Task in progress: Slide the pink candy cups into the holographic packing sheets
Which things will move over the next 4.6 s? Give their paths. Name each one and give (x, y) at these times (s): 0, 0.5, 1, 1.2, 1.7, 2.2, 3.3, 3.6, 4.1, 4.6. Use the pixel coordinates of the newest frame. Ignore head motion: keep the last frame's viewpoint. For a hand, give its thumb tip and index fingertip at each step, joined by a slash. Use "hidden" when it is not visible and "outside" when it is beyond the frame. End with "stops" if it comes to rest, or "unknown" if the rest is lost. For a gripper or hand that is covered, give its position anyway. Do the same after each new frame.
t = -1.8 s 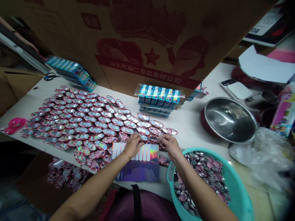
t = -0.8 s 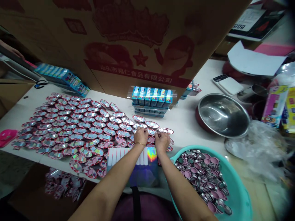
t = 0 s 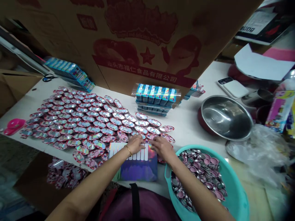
holographic sticker strip: hidden hidden hidden hidden hidden hidden (153, 150) (162, 137) (168, 129) (168, 128)
left hand: (145, 148)/(144, 146) (143, 146)/(142, 146) (150, 133)/(150, 137) (151, 135)/(149, 137) (148, 134)/(148, 136) (148, 141)/(146, 137) (141, 145)/(140, 146) (153, 135)/(155, 134) (163, 129)/(162, 133) (163, 127)/(160, 128)
right hand: (153, 145)/(149, 141) (153, 148)/(151, 149) (159, 139)/(159, 142) (160, 138)/(160, 140) (160, 137)/(159, 140) (159, 137)/(162, 135) (159, 148)/(157, 149) (169, 137)/(169, 139) (174, 128)/(173, 130) (173, 127)/(173, 128)

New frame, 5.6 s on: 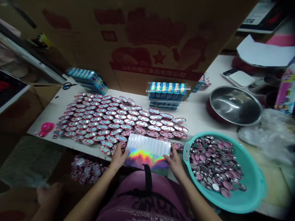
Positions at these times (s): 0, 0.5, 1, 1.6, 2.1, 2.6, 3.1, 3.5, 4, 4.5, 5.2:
holographic sticker sheet: (147, 153) (149, 153) (150, 147) (140, 167) (131, 167) (148, 161) (161, 155) (160, 162) (158, 160) (151, 162) (151, 162)
teal plastic basin of round pieces: (224, 171) (224, 171) (224, 171) (224, 171) (224, 171) (222, 159) (234, 153) stops
left hand: (128, 149)/(123, 141) (126, 149)/(129, 144) (124, 148)/(125, 138) (119, 174)/(125, 175) (114, 155)/(117, 152) unknown
right hand: (165, 154)/(172, 142) (168, 153)/(170, 143) (174, 159)/(176, 142) (131, 174)/(127, 167) (163, 179)/(160, 173) (201, 156)/(200, 143) (179, 152)/(176, 150) (161, 143)/(161, 139) (146, 142)/(143, 139) (144, 132)/(144, 134) (143, 131)/(143, 133)

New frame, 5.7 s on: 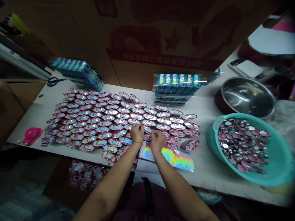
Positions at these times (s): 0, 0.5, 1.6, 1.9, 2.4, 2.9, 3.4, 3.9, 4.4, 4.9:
holographic sticker sheet: (162, 166) (162, 166) (163, 164) (172, 175) (172, 175) (172, 175) (172, 175) (171, 167) (168, 168) (158, 164)
holographic sticker strip: hidden hidden (148, 148) (158, 135) (163, 137) (162, 133) hidden hidden hidden hidden
left hand: (143, 126)/(143, 127) (141, 127)/(140, 125) (143, 143)/(144, 145) (150, 137)/(152, 133) (158, 133)/(157, 136) (158, 132)/(157, 133) (154, 161)/(154, 159) (156, 155)/(157, 154) (152, 149)/(151, 152) (141, 146)/(142, 146)
right hand: (154, 132)/(153, 135) (155, 134)/(152, 132) (155, 146)/(152, 147) (165, 137)/(165, 140) (169, 136)/(170, 138) (169, 133)/(169, 134) (164, 154)/(160, 150) (159, 148)/(159, 146) (158, 154)/(153, 149) (147, 146)/(146, 148)

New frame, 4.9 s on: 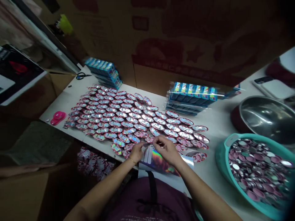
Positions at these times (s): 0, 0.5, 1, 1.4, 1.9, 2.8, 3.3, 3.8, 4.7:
holographic sticker sheet: (161, 166) (159, 160) (159, 160) (159, 160) (162, 164) (161, 170) (161, 170) (161, 170) (163, 175)
holographic sticker strip: (148, 145) (140, 137) (140, 135) (140, 135) hidden hidden hidden hidden hidden
left hand: (148, 146)/(148, 146) (136, 135)/(137, 136) (136, 133)/(137, 134) (134, 133)/(134, 131) (152, 147)/(151, 148) (145, 146)/(148, 144) (148, 141)/(147, 140) (148, 139)/(147, 138) (158, 155)/(153, 159)
right hand: (154, 146)/(153, 147) (144, 135)/(146, 137) (146, 134)/(146, 137) (144, 134)/(146, 133) (159, 150)/(156, 144) (154, 142)/(154, 145) (157, 143)/(156, 143) (158, 140)/(157, 141) (166, 157)/(165, 154)

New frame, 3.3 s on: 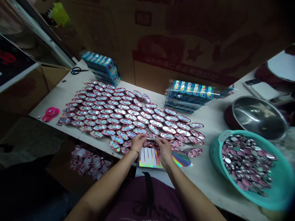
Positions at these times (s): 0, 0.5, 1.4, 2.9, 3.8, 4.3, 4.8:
holographic sticker strip: hidden hidden hidden (141, 146) (126, 152) (128, 145) (130, 144)
left hand: (147, 137)/(147, 136) (147, 135)/(146, 134) (158, 150)/(152, 154) (136, 147)/(137, 147) (123, 159)/(124, 154) (124, 146)/(122, 142) (126, 144)/(124, 139)
right hand: (157, 138)/(155, 139) (157, 136)/(156, 138) (166, 152)/(164, 149) (145, 142)/(146, 142) (130, 152)/(130, 148) (135, 143)/(135, 146) (136, 143)/(137, 145)

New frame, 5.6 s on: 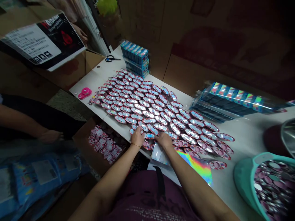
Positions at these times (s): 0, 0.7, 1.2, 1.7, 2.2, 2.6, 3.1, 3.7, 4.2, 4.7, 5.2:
holographic sticker sheet: (176, 166) (180, 170) (186, 181) (187, 154) (180, 141) (170, 133) (170, 130) (170, 130) (170, 130) (175, 133) (170, 134)
holographic sticker strip: hidden hidden hidden hidden hidden (205, 116) (223, 148) (211, 144) (210, 144) hidden hidden
left hand: (144, 134)/(142, 130) (166, 144)/(167, 140) (185, 182)/(185, 175) (189, 137)/(189, 137) (177, 117)/(179, 119) (166, 109)/(162, 108) (219, 145)/(212, 146) (207, 140)/(202, 141) (207, 137)/(205, 131) (169, 117)/(167, 109) (164, 120)/(165, 117)
right hand: (156, 135)/(159, 137) (181, 151)/(180, 144) (193, 187)/(185, 173) (204, 140)/(196, 134) (195, 124)/(190, 115) (211, 127)/(206, 127) (239, 153)/(232, 153) (221, 149)/(216, 149) (218, 149)/(215, 148) (207, 149)/(201, 140) (174, 112)/(172, 107)

